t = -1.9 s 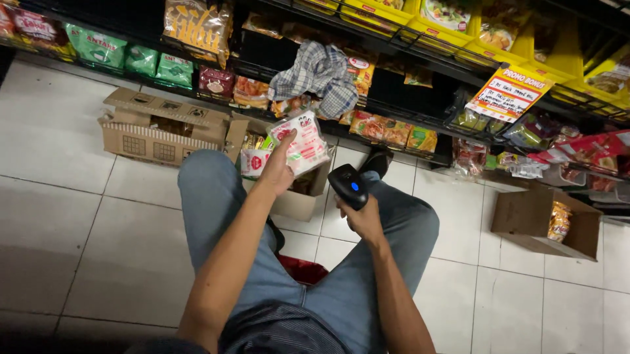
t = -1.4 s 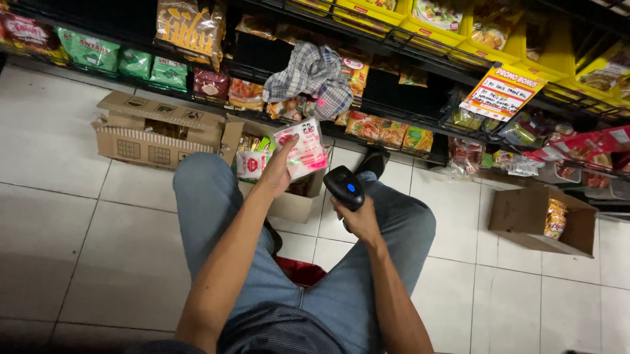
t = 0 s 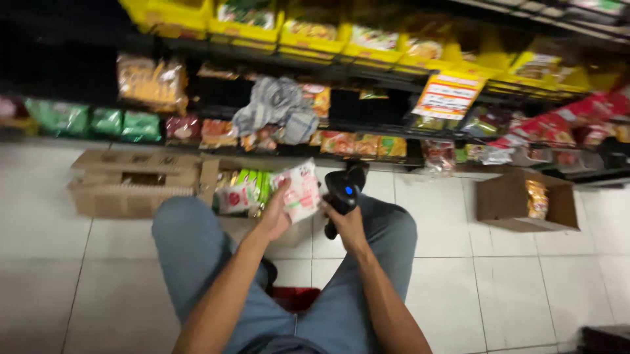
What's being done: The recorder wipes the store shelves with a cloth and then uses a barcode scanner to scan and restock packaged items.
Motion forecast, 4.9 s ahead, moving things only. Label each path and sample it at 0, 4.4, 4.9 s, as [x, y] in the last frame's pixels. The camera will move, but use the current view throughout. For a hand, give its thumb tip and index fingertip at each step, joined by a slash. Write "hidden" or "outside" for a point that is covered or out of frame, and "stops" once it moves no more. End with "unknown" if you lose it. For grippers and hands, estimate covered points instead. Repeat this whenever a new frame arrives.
black barcode scanner: [341, 192] [380, 183] [399, 181]
white and red seasoning packet: [298, 191] outside outside
left hand: [288, 180]/[307, 180] [598, 5]/outside [420, 102]/[438, 80]
right hand: [324, 203]/[326, 197] [365, 182]/[366, 181] [394, 179]/[389, 181]

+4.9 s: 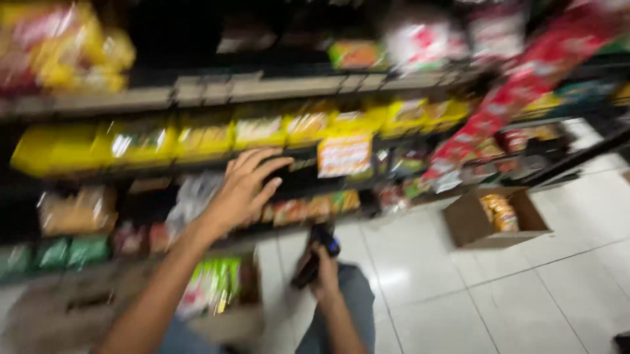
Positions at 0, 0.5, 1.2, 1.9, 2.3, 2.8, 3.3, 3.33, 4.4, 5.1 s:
black barcode scanner: [322, 246] [283, 254] [281, 262] [277, 261] [287, 265] [289, 264] [273, 274] [272, 274] [247, 294] [246, 295]
white and red seasoning packet: [194, 295] [194, 295] [193, 294] [227, 259] [256, 282] [253, 290] [228, 272] [229, 273] [196, 277] [198, 277]
left hand: [278, 186]/[286, 163] [215, 290]/[207, 282] [213, 283]/[214, 290] [230, 272]/[224, 262] [250, 314]/[254, 305] [241, 304]/[247, 294] [221, 297]/[214, 275] [221, 298]/[214, 275] [188, 282]/[186, 271] [191, 282]/[190, 273]
right hand: [316, 246]/[313, 248] [272, 257]/[272, 256] [271, 264]/[272, 262] [267, 268]/[268, 267] [272, 277]/[275, 268] [267, 283]/[274, 277] [259, 289]/[262, 279] [257, 291]/[261, 280] [242, 316]/[249, 307] [239, 315]/[248, 309]

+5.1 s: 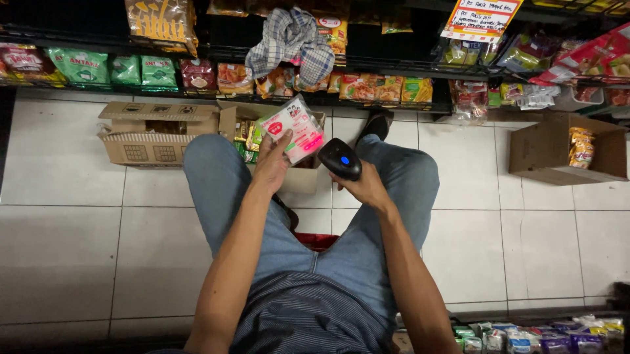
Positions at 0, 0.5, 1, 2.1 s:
black barcode scanner: [340, 159] [344, 157] [354, 150] [420, 147]
white and red seasoning packet: [293, 131] [293, 135] [326, 167] [513, 17]
left hand: [289, 133]/[286, 125] [290, 137]/[288, 129] [319, 163]/[311, 158] [529, 14]/outside
right hand: [331, 174]/[337, 173] [332, 174]/[339, 171] [345, 168]/[347, 162] [409, 150]/[411, 141]

